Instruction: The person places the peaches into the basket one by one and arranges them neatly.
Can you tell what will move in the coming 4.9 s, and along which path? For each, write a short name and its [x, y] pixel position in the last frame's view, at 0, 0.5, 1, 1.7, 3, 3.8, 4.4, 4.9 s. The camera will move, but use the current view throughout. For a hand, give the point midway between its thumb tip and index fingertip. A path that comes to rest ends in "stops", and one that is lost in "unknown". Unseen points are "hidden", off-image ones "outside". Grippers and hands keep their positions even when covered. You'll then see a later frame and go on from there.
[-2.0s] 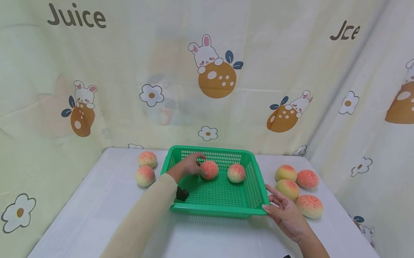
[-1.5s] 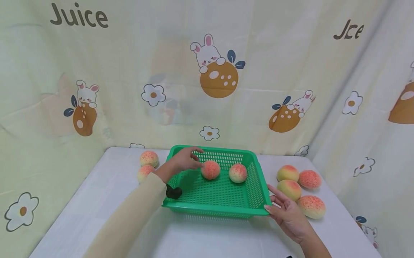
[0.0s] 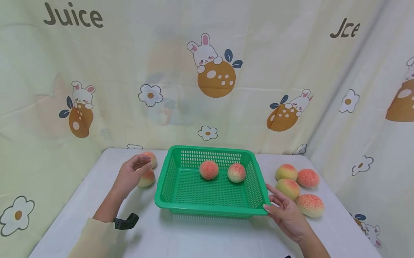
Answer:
pink and yellow peach: [146, 178] [146, 178] [146, 178] [145, 177] [143, 177] [145, 175] [147, 173] [153, 167]
left hand: [159, 160] [148, 165] [150, 170] [152, 171] [152, 172] [153, 171] [154, 168] [161, 162]

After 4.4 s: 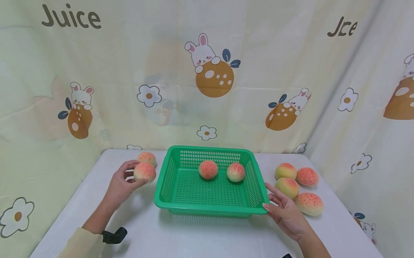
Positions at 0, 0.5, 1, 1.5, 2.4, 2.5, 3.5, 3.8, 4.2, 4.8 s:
pink and yellow peach: [145, 173] [151, 167] [161, 165] [170, 159] [179, 156] [179, 156] [183, 158] [183, 158] stops
left hand: [153, 168] [160, 162] [169, 161] [177, 156] [186, 152] [187, 152] [192, 152] [192, 152] [190, 151] [188, 151]

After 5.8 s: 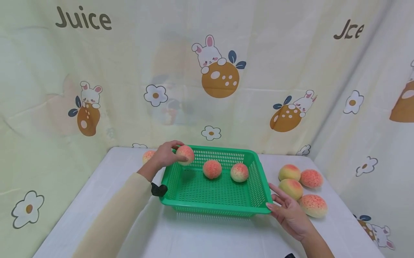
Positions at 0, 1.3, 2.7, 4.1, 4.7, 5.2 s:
pink and yellow peach: [185, 156] [186, 160] [188, 169] stops
left hand: [193, 151] [195, 156] [195, 163] [194, 157] [190, 153] [179, 156]

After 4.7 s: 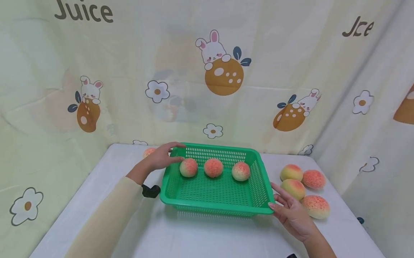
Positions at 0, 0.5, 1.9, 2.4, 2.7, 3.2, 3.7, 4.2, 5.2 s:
speckled pink and yellow peach: [149, 153] [149, 153] [149, 153] [154, 156] [153, 156] [153, 155] [154, 158] [153, 159] [154, 162]
left hand: [192, 152] [180, 154] [160, 149] [163, 150] [163, 150] [162, 151] [164, 153] [162, 154] [163, 157]

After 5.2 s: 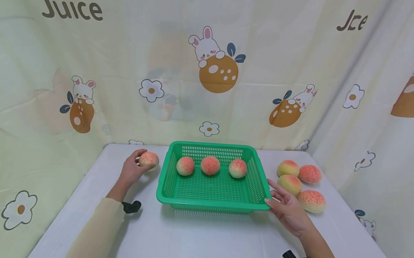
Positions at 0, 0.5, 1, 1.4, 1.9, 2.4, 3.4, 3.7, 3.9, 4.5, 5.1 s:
speckled pink and yellow peach: [149, 161] [148, 159] [152, 156] [156, 153] [162, 152] [174, 152] [190, 151] [197, 151] [203, 153] [215, 159] [226, 169]
left hand: [160, 156] [159, 154] [162, 151] [166, 148] [173, 148] [184, 148] [199, 146] [206, 147] [212, 149] [224, 156] [235, 166]

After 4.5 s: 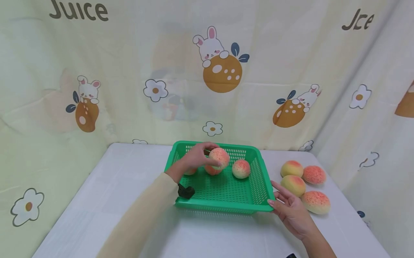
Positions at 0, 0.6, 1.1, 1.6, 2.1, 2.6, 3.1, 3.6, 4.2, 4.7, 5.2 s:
speckled pink and yellow peach: [219, 159] [229, 170] [235, 175] [237, 178] [238, 182] [244, 185] stops
left hand: [228, 156] [238, 166] [243, 171] [243, 174] [243, 178] [244, 180] [244, 182] [242, 177] [229, 171] [216, 167] [204, 171]

